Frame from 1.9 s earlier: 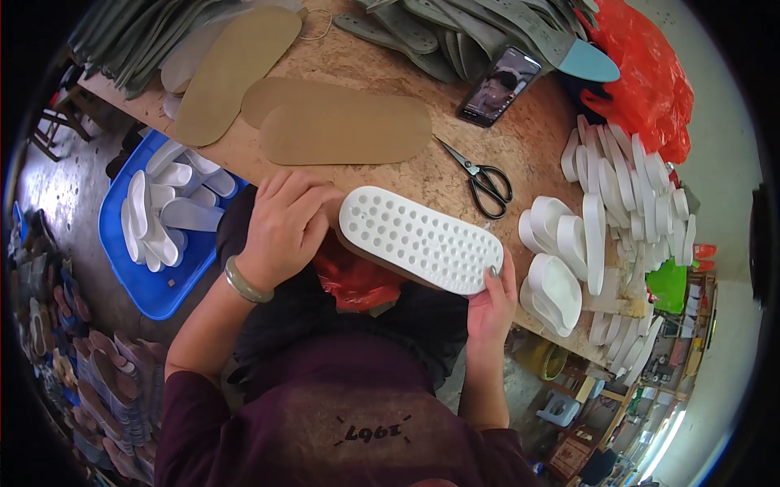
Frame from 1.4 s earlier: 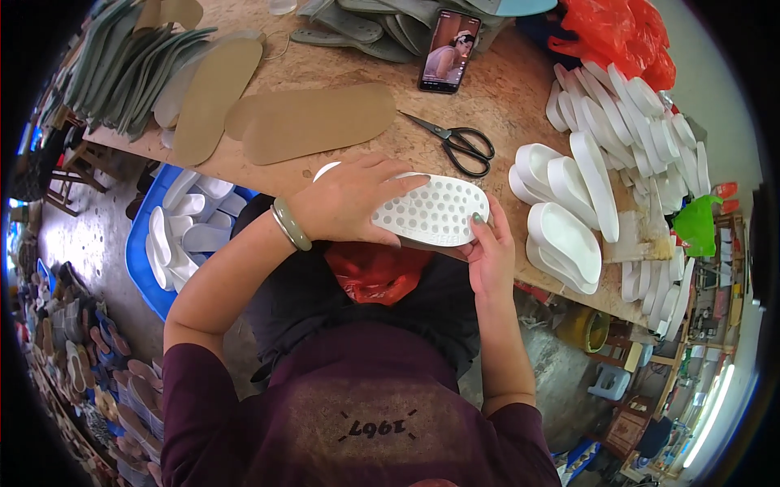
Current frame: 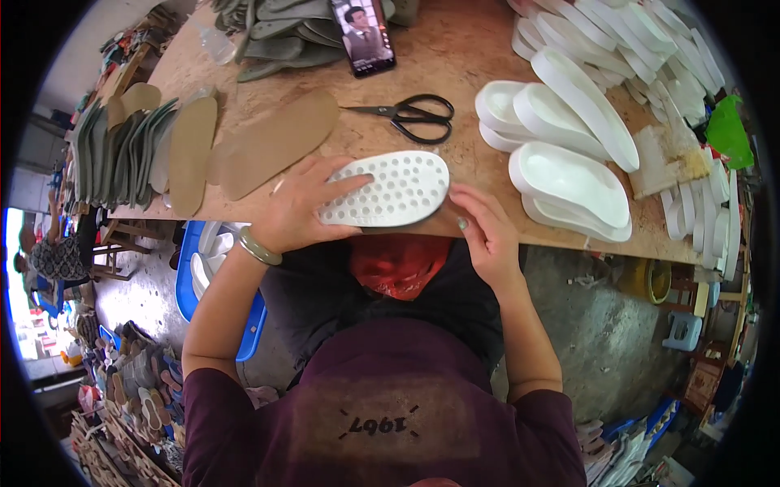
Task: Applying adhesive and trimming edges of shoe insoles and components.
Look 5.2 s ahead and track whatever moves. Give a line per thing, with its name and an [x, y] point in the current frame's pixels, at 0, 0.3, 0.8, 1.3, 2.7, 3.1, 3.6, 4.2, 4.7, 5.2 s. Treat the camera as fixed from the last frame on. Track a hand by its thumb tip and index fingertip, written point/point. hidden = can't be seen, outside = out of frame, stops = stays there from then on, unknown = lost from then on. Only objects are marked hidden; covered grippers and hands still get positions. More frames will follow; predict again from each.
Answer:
white dimpled shoe sole: [363, 191] [365, 193] [363, 191] [364, 190] [360, 225] [367, 199] [405, 193] [397, 186] [391, 188] [389, 189]
tan insole cover sheet: hidden hidden hidden hidden [414, 234] [402, 248] hidden hidden hidden hidden
left hand: [348, 227]/[366, 174] [352, 231]/[373, 181] [350, 228]/[372, 179] [349, 228]/[371, 180] [340, 286]/[331, 220] [338, 279]/[327, 202] [366, 240]/[390, 180] [366, 227]/[391, 178] [369, 227]/[396, 182] [369, 227]/[397, 184]
right hand: [464, 219]/[456, 199] [463, 223]/[462, 189] [468, 213]/[464, 178] [468, 215]/[463, 178] [414, 247]/[407, 227] [436, 226]/[432, 190] [464, 194]/[475, 162] [472, 221]/[472, 199] [469, 225]/[468, 211] [472, 226]/[471, 207]

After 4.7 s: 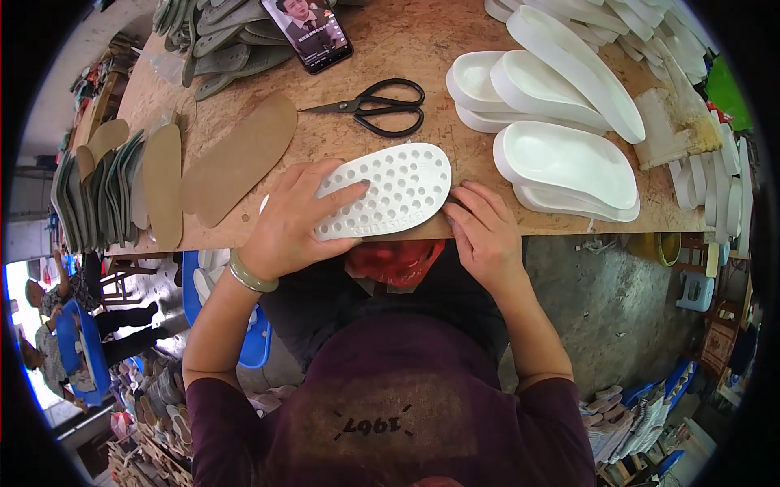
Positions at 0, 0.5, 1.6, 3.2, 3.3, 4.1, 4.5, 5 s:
white dimpled shoe sole: [361, 194] [360, 195] [357, 298] hidden hidden hidden hidden hidden
tan insole cover sheet: hidden hidden [356, 215] [303, 186] [303, 187] [329, 204] [329, 208] [326, 211]
left hand: [345, 238]/[365, 188] [345, 238]/[367, 189] [301, 207]/[348, 194] [318, 259]/[292, 213] [329, 260]/[304, 210] [353, 271]/[337, 228] [312, 260]/[307, 229] [296, 264]/[288, 233]
right hand: [456, 219]/[452, 205] [458, 220]/[454, 201] [461, 209]/[457, 166] [382, 240]/[361, 194] [377, 248]/[356, 202] [403, 242]/[377, 208] [376, 264]/[351, 217] [341, 277]/[309, 228]

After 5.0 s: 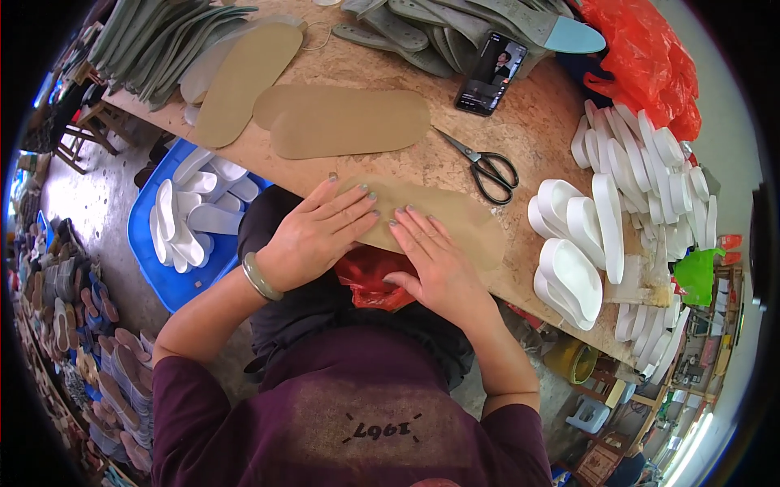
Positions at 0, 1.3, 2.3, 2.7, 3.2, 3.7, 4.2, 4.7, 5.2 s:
black-handled scissors: [478, 161] [478, 161] [493, 163] [548, 198] [500, 224] [541, 237] [524, 241] [472, 264] [473, 233]
left hand: [348, 244]/[371, 215] [409, 268]/[423, 237] [377, 197]/[370, 186] [365, 210]/[355, 205] [374, 197]/[359, 196] [461, 210]/[456, 182] [450, 283]/[462, 247] [442, 284]/[452, 254] [441, 282]/[454, 251]
right hand: [390, 278]/[396, 223] [447, 288]/[465, 251] [509, 184]/[508, 150] [554, 216]/[547, 188] [485, 227]/[490, 201] [519, 234]/[534, 207] [498, 233]/[506, 220] [463, 255]/[456, 238] [460, 231]/[458, 209]

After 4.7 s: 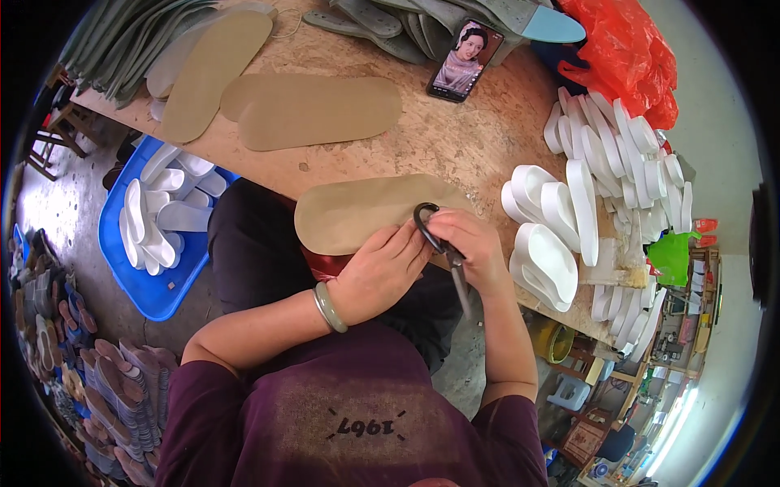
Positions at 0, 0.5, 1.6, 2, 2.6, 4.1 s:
tan insole cover sheet: [381, 212] [378, 213] [375, 206] [399, 217] [383, 208] [404, 223]
black-handled scissors: [448, 253] [447, 221] [421, 237] [491, 203] [444, 218] [529, 238]
left hand: [417, 274]/[426, 243] [416, 272]/[429, 240] [408, 276]/[424, 250] [400, 229]/[411, 196] [399, 168]/[391, 165] [432, 161]/[422, 161]
right hand: [437, 244]/[431, 227] [434, 219]/[432, 198] [418, 227]/[402, 214] [468, 198]/[481, 190] [432, 211]/[426, 197] [509, 231]/[514, 215]

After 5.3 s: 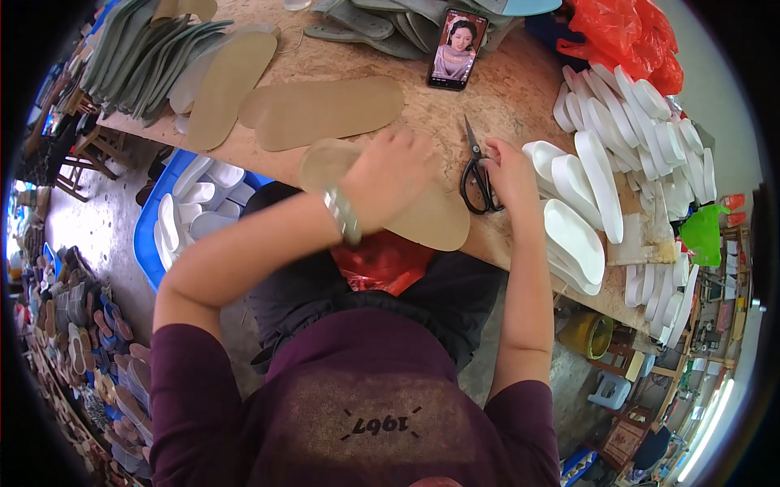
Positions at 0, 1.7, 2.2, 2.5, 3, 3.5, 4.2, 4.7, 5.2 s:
tan insole cover sheet: [396, 207] [382, 193] [381, 193] [381, 193] [384, 197] [388, 216] stops
left hand: [413, 188]/[425, 161] [430, 250]/[436, 210] [430, 249]/[434, 216] [427, 249]/[433, 218] [427, 249]/[434, 213] [432, 188]/[436, 175] [435, 185]/[432, 173] [433, 179]/[430, 169] [431, 178]/[429, 171]
right hand: [487, 158]/[490, 142] [454, 195]/[456, 160] [454, 197]/[462, 158] [458, 195]/[469, 155] [474, 202]/[481, 171] [448, 199]/[452, 188] [448, 196]/[452, 190] [453, 191]/[459, 178] [447, 189]/[454, 158]

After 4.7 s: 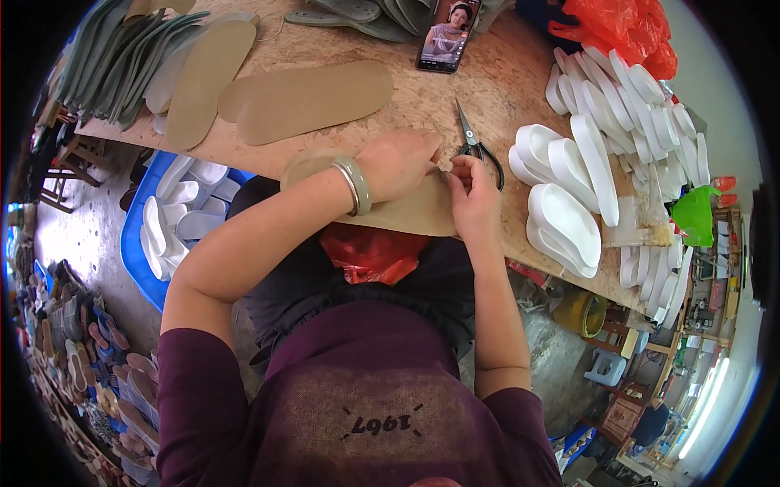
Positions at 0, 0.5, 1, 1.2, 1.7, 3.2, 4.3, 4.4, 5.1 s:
tan insole cover sheet: [381, 205] [382, 205] [378, 199] [385, 202] [401, 187] [376, 201] [391, 207] [390, 205] [390, 191]
left hand: [429, 167]/[426, 157] [427, 165]/[425, 158] [425, 160]/[422, 152] [431, 164]/[435, 162] [432, 166]/[429, 159] [411, 152]/[405, 148] [412, 175]/[407, 165] [411, 177]/[405, 165] [396, 164]/[393, 159]
right hand: [450, 178]/[456, 165] [444, 176]/[450, 145] [445, 169]/[450, 136] [442, 170]/[442, 134] [451, 169]/[453, 138] [446, 158]/[440, 126] [435, 168]/[429, 133] [435, 168]/[429, 132] [414, 162]/[400, 126]

